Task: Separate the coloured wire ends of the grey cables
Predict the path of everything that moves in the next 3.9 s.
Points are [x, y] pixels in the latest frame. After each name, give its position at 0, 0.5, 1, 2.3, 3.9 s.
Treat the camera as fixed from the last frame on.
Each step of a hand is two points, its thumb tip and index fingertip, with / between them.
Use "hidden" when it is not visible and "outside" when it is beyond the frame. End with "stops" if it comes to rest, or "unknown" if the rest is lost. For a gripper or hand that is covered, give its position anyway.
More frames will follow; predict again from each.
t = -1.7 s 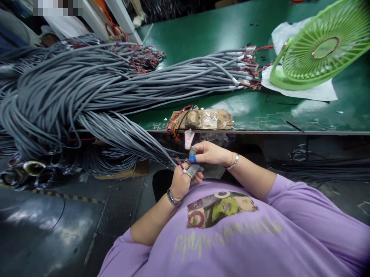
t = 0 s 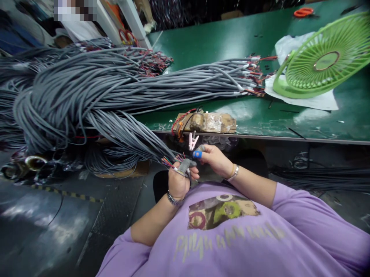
bunch of grey cables with coloured wire ends: [132, 136] [132, 134] [134, 134] [133, 135] [123, 143]
left hand: [189, 159]/[193, 166] [190, 156]/[196, 161] [194, 157]/[198, 164] [189, 156]/[195, 160] [176, 164]/[182, 165]
right hand: [193, 154]/[199, 156] [197, 132]/[192, 145] [199, 126]/[189, 141] [196, 128]/[187, 140] [210, 209]/[198, 208]

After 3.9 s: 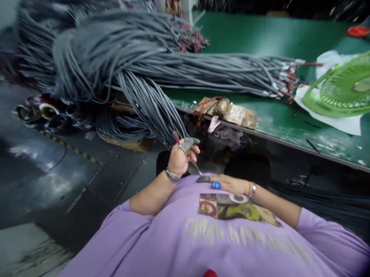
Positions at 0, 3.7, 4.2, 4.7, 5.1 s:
bunch of grey cables with coloured wire ends: [153, 106] [156, 102] [159, 110] [161, 107] [159, 105]
left hand: [193, 140]/[196, 144] [197, 145]/[196, 146] [207, 155]/[202, 146] [209, 157]/[205, 161] [203, 149]/[203, 156]

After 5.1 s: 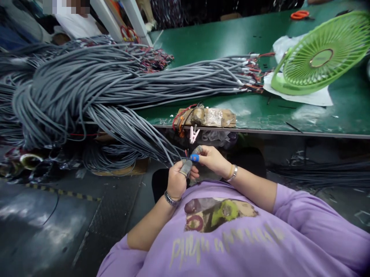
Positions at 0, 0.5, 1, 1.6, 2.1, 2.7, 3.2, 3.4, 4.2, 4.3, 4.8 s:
bunch of grey cables with coloured wire ends: [132, 132] [130, 129] [133, 129] [134, 129] [134, 129] [134, 128] [134, 128] [134, 127] [137, 127] stops
left hand: [191, 161]/[193, 167] [190, 160]/[193, 164] [189, 158]/[192, 164] [189, 159]/[192, 165] [190, 160]/[193, 166] [189, 159]/[192, 165] [190, 157]/[193, 164] [193, 159]/[195, 167] [190, 155]/[191, 164] [190, 152]/[191, 161] [192, 151]/[193, 159]
right hand: [189, 158]/[194, 157] [186, 158]/[191, 155] [189, 154]/[193, 155] [189, 158]/[194, 156] [188, 156]/[192, 156] [188, 155]/[192, 155] [192, 155]/[194, 154] [202, 142]/[205, 144] [200, 126]/[195, 139] [202, 124]/[196, 137] [199, 121]/[189, 134]

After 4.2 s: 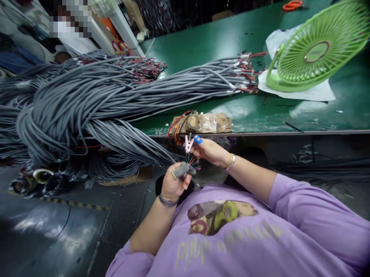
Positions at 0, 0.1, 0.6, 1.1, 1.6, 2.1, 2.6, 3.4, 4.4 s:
left hand: [186, 166]/[189, 174] [186, 163]/[188, 171] [188, 162]/[190, 169] [189, 163]/[191, 171] [187, 163]/[190, 172] [188, 161]/[191, 168] [186, 164]/[190, 171] [188, 162]/[193, 167] [186, 161]/[190, 165]
right hand: [195, 134]/[191, 148] [196, 133]/[192, 146] [193, 129]/[185, 143] [198, 129]/[185, 143] [190, 137]/[188, 147] [191, 132]/[185, 144] [189, 139]/[187, 145] [190, 132]/[186, 142] [191, 134]/[187, 143]

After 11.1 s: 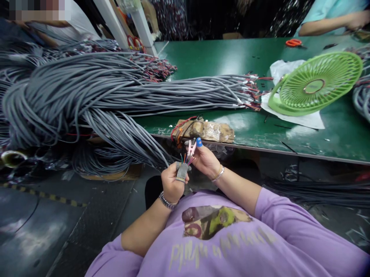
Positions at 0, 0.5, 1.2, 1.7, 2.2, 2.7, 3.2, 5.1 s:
left hand: [186, 168]/[188, 171] [188, 167]/[190, 172] [185, 165]/[188, 171] [184, 166]/[187, 172] [181, 171]/[184, 179] [191, 172]/[190, 179] [189, 170]/[189, 175] [194, 170]/[193, 177]
right hand: [195, 136]/[190, 145] [196, 136]/[191, 144] [195, 136]/[190, 144] [201, 135]/[190, 144] [193, 164]/[188, 164] [189, 169]/[190, 168] [197, 156]/[200, 157] [191, 162]/[196, 165]

